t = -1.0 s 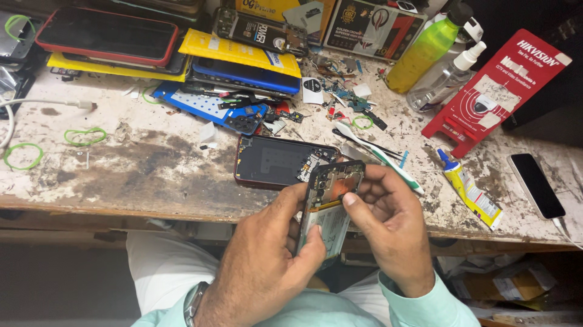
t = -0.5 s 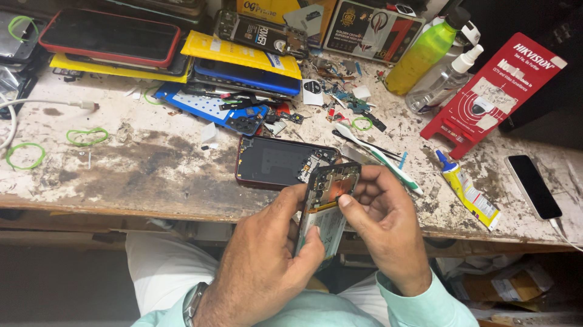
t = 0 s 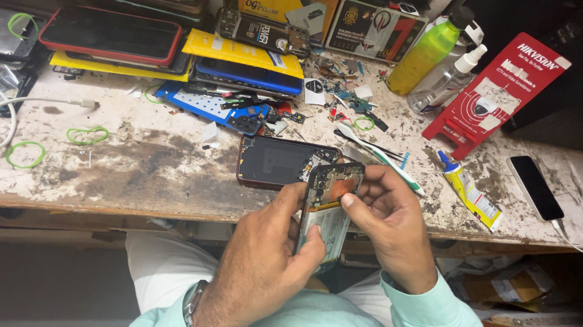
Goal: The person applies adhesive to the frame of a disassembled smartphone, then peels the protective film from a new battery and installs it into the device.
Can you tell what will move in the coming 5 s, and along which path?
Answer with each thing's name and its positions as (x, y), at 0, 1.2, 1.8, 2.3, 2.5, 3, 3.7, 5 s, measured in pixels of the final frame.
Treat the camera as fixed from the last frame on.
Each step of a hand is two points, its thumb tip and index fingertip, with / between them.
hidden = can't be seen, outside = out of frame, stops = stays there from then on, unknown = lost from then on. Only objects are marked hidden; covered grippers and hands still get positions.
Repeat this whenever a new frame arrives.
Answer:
opened smartphone with exposed white battery: (327, 217) (328, 218) (330, 217) (328, 220) (329, 221) (326, 224) (324, 227) (305, 219)
left hand: (318, 233)/(310, 190) (319, 236)/(310, 195) (318, 236)/(313, 195) (318, 235)/(313, 193) (316, 235)/(315, 198) (307, 217)/(311, 206) (305, 212)/(310, 206) (291, 230)/(298, 217)
right hand: (347, 198)/(351, 177) (345, 205)/(344, 188) (349, 206)/(347, 187) (345, 206)/(345, 192) (347, 209)/(347, 188) (340, 221)/(348, 192) (336, 220)/(342, 196) (331, 215)/(328, 209)

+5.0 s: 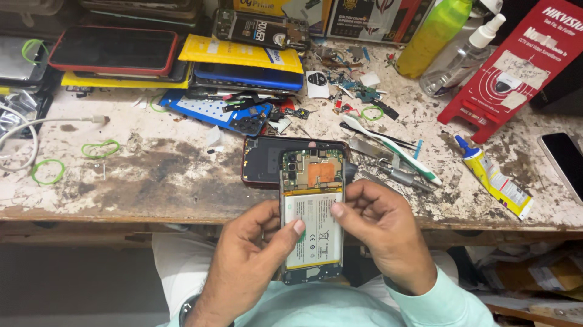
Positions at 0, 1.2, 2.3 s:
opened smartphone with exposed white battery: (312, 216) (264, 239) (261, 205)
left hand: (297, 228)/(305, 214) (252, 251)/(256, 228) (248, 212)/(252, 198)
right hand: (339, 210)/(336, 204) (305, 232)/(298, 204) (315, 171)/(344, 138)

